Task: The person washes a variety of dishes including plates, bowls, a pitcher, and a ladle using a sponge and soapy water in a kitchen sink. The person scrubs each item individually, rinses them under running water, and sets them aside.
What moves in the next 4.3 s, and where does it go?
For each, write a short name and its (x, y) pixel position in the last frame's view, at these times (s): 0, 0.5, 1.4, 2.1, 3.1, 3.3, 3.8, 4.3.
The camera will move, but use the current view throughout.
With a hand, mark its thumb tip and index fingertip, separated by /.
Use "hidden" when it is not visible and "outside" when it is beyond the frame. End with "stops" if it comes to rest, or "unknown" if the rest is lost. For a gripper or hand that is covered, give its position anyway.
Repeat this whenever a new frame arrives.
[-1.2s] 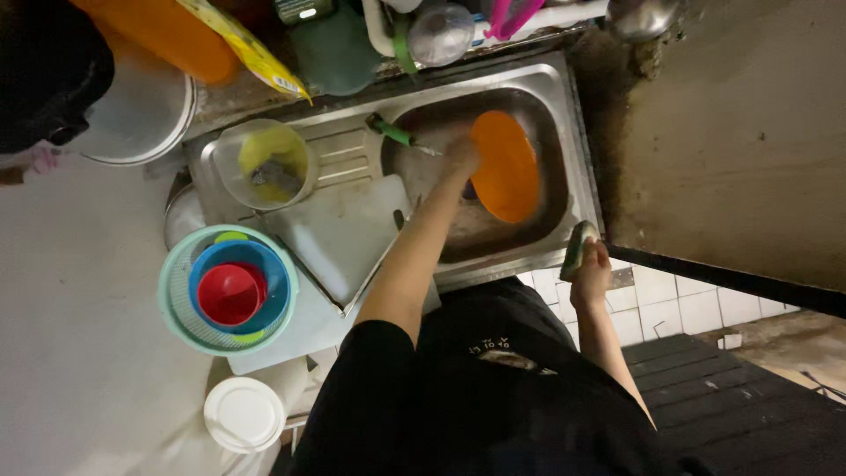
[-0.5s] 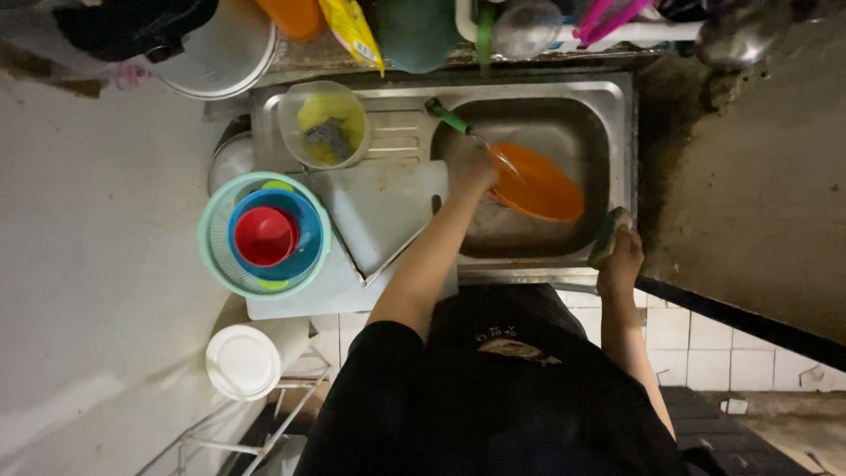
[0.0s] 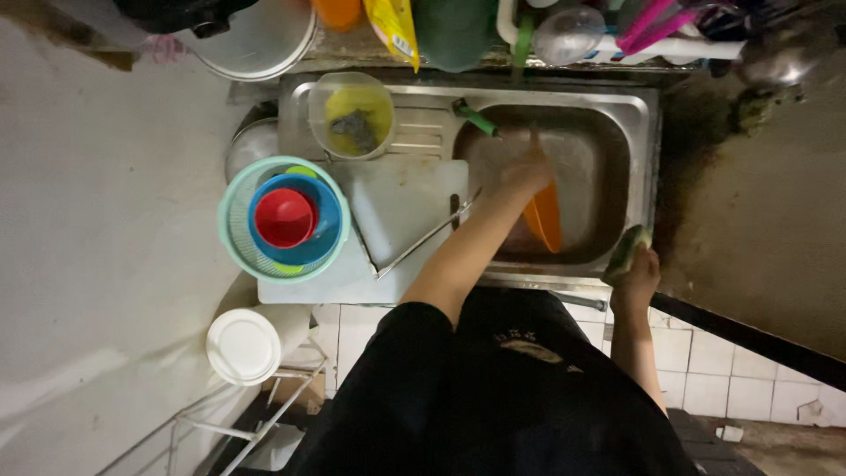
orange plastic plate: (542, 205) (533, 187) (542, 185) (610, 143) (591, 190) (569, 187) (534, 173) (538, 200)
green and yellow sponge: (627, 253) (625, 255) (620, 241) (604, 229) (584, 242) (583, 262) (611, 279) (616, 270)
left hand: (541, 163)/(541, 163) (509, 162)/(511, 158) (505, 184)/(524, 145) (550, 133)/(566, 106) (565, 162)/(596, 158) (583, 164)/(593, 168) (554, 207)/(553, 205) (575, 215)/(571, 216)
right hand: (643, 247)/(633, 245) (645, 248)/(634, 249) (636, 234)/(628, 233) (616, 221)/(609, 218) (597, 234)/(594, 232) (596, 255)/(589, 250) (628, 267)/(612, 262) (633, 261)/(618, 254)

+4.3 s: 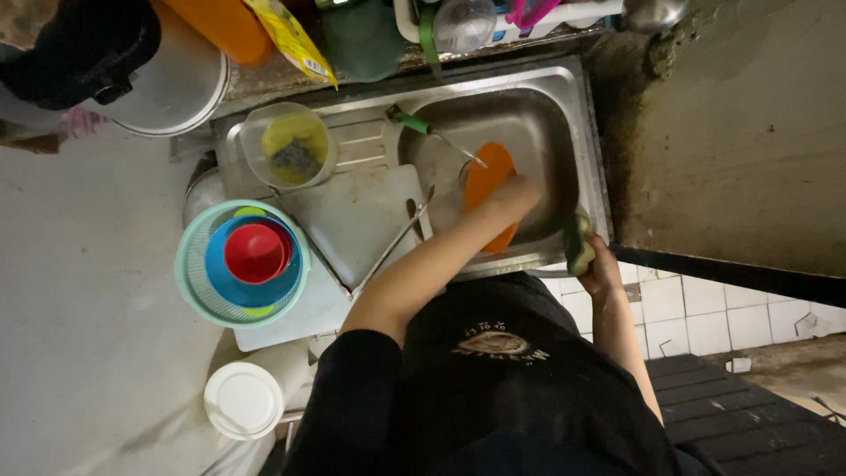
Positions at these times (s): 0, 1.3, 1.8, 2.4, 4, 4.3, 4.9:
orange plastic plate: (490, 192) (496, 201) (476, 183) (567, 168) hidden hidden hidden
green and yellow sponge: (578, 243) (583, 238) (577, 243) (583, 237) (571, 214) (578, 224) (530, 228)
small red bowl: (255, 253) (255, 253) (255, 253) (255, 253) (255, 253) (255, 253) (260, 279)
left hand: (528, 199)/(525, 200) (556, 228)/(552, 229) (532, 228)/(528, 227) (543, 168)/(569, 165) outside (391, 188)/(380, 150) (239, 279)/(233, 267)
right hand: (590, 231)/(576, 228) (597, 228)/(578, 222) (591, 234)/(574, 230) (598, 220)/(581, 217) (581, 202)/(567, 203) (587, 209)/(575, 211) (535, 209)/(533, 220)

